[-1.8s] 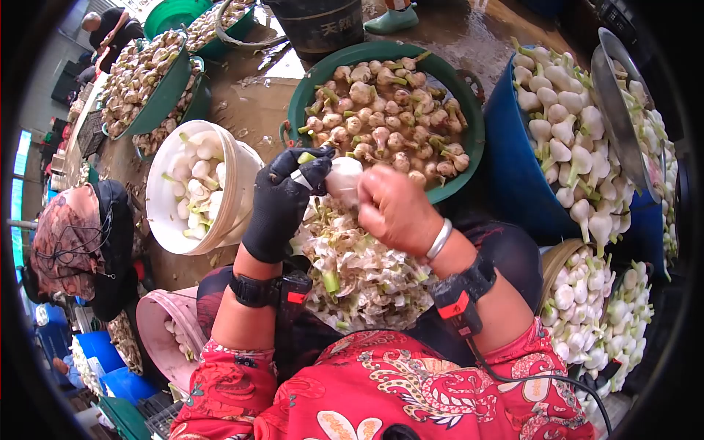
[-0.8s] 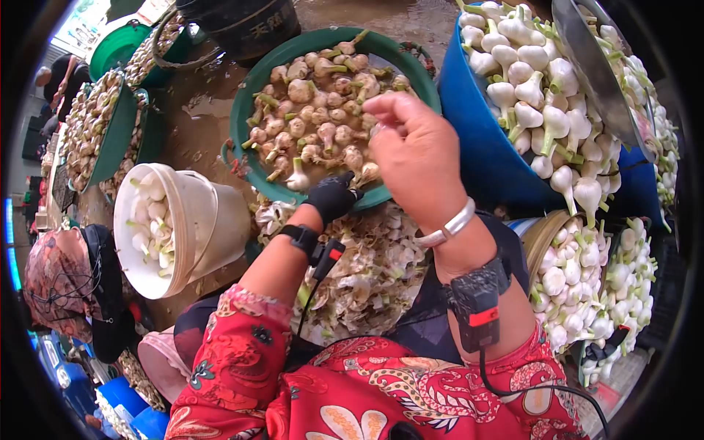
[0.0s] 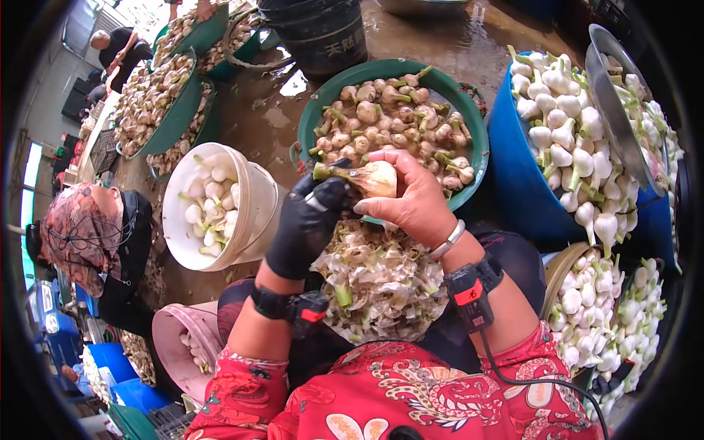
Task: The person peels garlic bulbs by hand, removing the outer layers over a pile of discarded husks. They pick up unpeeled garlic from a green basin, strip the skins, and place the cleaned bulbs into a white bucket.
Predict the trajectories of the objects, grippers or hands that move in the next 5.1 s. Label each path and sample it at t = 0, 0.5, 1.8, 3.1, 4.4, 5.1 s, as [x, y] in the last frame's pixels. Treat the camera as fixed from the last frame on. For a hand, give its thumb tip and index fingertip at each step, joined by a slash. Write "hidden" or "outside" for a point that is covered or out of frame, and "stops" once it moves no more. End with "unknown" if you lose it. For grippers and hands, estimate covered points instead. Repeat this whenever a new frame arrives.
garlic bulb: [376, 179] [373, 192] [326, 178] [320, 174] hidden hidden
left hand: [340, 182]/[347, 166] [340, 185]/[349, 176] [297, 182]/[300, 168] [295, 198]/[302, 173] [386, 192]/[391, 178] [372, 173]/[377, 164]
right hand: [364, 209]/[366, 157] [371, 178]/[363, 175] [400, 198]/[391, 182] [379, 208]/[375, 206] [388, 251]/[394, 253] [398, 207]/[413, 146]

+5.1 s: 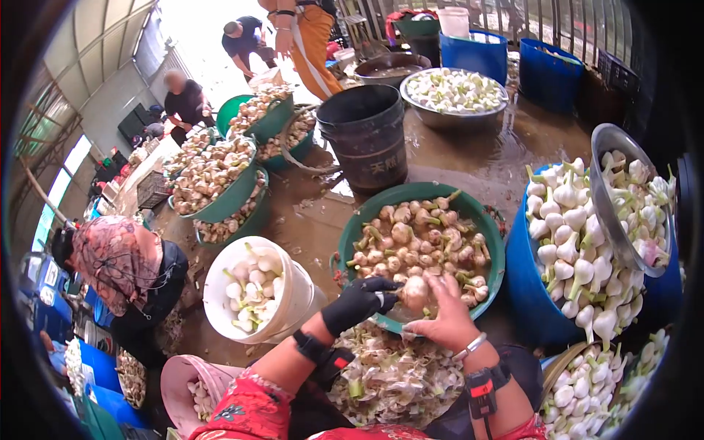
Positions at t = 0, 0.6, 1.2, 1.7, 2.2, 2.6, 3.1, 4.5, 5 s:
garlic bulb: [415, 293] [404, 303] [395, 309] [390, 329] [405, 304] [386, 306] [392, 299] [386, 332] [391, 310]
left hand: [394, 296]/[400, 288] [372, 307]/[375, 300] [366, 307]/[375, 302] [358, 311]/[372, 296] [368, 325]/[370, 315] [361, 301]/[376, 293] [364, 306]/[373, 296] [367, 312]/[369, 310] [377, 321]/[383, 300]
right hand: [409, 324]/[428, 279] [398, 305]/[401, 291] [381, 322]/[389, 296] [398, 303]/[376, 319] [425, 285]/[394, 289] [379, 314]/[383, 288] [383, 314]/[394, 280] [389, 326]/[377, 325] [387, 316]/[383, 305]

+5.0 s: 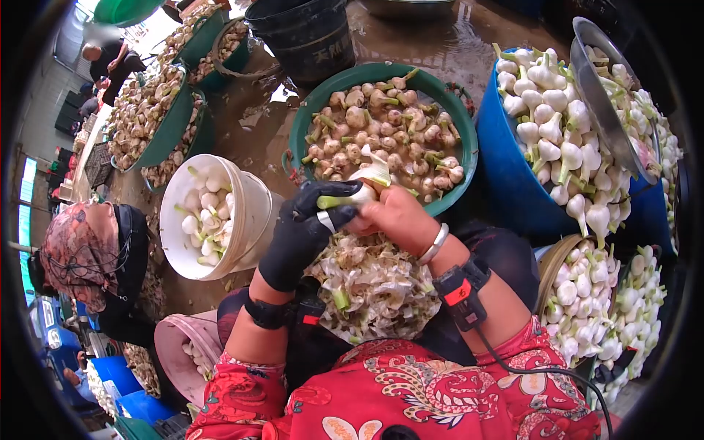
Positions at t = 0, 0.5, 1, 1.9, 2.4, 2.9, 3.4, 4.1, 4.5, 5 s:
garlic bulb: [361, 196] [316, 176] hidden hidden hidden hidden hidden hidden hidden hidden
garlic bulb: hidden hidden hidden [377, 181] [363, 180] [366, 186] [355, 223] [331, 190] [333, 195] [346, 195]
left hand: [346, 212]/[348, 182] [306, 184]/[310, 159] [236, 187]/[237, 175] [353, 191]/[366, 171] [336, 187]/[343, 179] [341, 188]/[346, 183] [330, 202]/[342, 185] [313, 191]/[321, 182] [314, 188]/[317, 177] [334, 199]/[335, 185]
right hand: [357, 205]/[349, 192] [351, 275]/[351, 268] [433, 142]/[434, 151] [366, 205]/[376, 156] [354, 198]/[356, 166] [359, 198]/[358, 169] [360, 199]/[345, 217] [356, 209]/[359, 210] [349, 210]/[353, 188] [355, 206]/[355, 198]

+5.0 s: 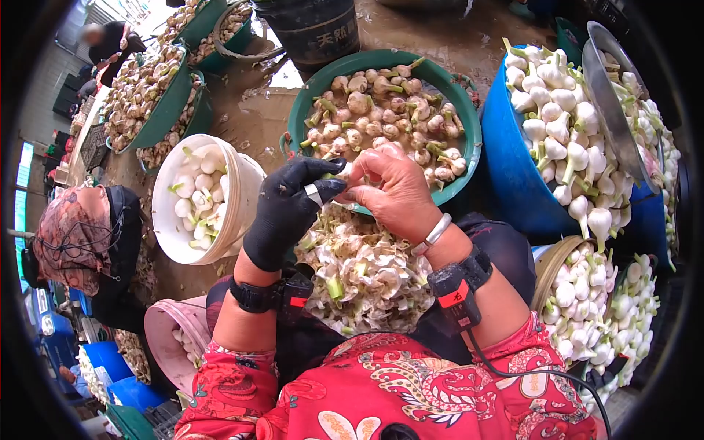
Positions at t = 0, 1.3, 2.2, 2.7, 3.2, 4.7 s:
left hand: [335, 182]/[337, 168] [375, 182]/[371, 169] [335, 187]/[341, 173] [340, 178]/[347, 170] [327, 191]/[336, 168] [378, 179]/[385, 166]
right hand: [357, 191]/[357, 182] [386, 242]/[392, 236] [357, 192]/[349, 166] [360, 185]/[354, 164] [373, 178]/[357, 190] [474, 113]/[463, 116]

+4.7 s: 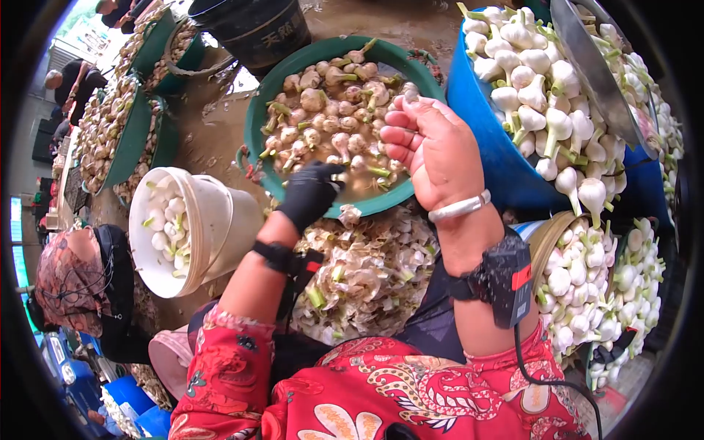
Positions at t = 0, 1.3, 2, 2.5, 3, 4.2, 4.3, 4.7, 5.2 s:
garlic bulb: hidden [291, 198] [304, 225] [275, 202] [257, 199] hidden hidden hidden hidden
garlic bulb: hidden hidden hidden hidden hidden [325, 185] [305, 194] [291, 196] [297, 193]
left hand: [333, 184]/[338, 168] [252, 196]/[263, 183] [276, 211]/[276, 186] [249, 200]/[258, 184] [248, 212]/[242, 184] [279, 195]/[297, 181] [255, 204]/[277, 185] [261, 203]/[270, 184] [275, 205]/[279, 182]
right hand: [414, 98]/[402, 104] [287, 224]/[285, 167] [306, 202]/[288, 221] [300, 207]/[294, 200] [314, 276]/[327, 265] [321, 204]/[312, 163] [298, 213]/[292, 171] [284, 224]/[283, 179] [286, 208]/[286, 170]

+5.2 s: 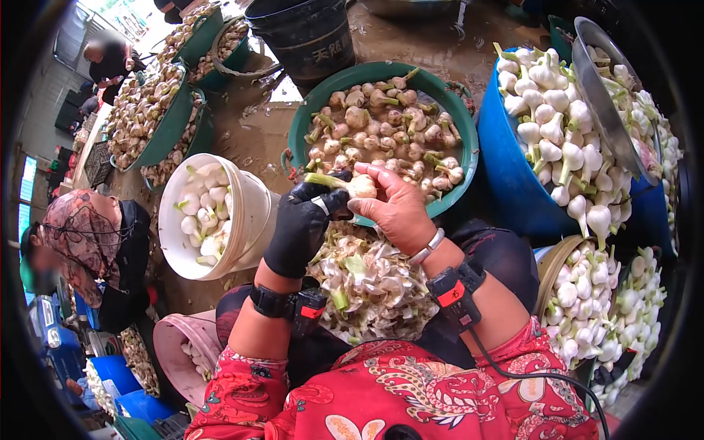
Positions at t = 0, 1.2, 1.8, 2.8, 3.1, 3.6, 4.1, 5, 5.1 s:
garlic bulb: [361, 188] [329, 190] [320, 197] hidden hidden hidden hidden hidden hidden
garlic bulb: hidden hidden hidden [380, 198] [364, 196] [355, 189] [359, 222] [318, 191] [316, 191]
left hand: [341, 195]/[345, 177] [315, 199]/[322, 179] [288, 200]/[302, 183] [375, 203]/[375, 191] [342, 199]/[350, 181] [326, 185]/[334, 176] [326, 206]/[336, 186] [295, 197]/[302, 174] [297, 195]/[300, 173]
right hand: [351, 199]/[353, 168] [349, 240]/[346, 233] [362, 196]/[359, 192] [426, 165]/[421, 152] [370, 217]/[359, 170] [348, 215]/[353, 170] [360, 199]/[345, 216] [343, 251]/[340, 249] [351, 271]/[350, 268]

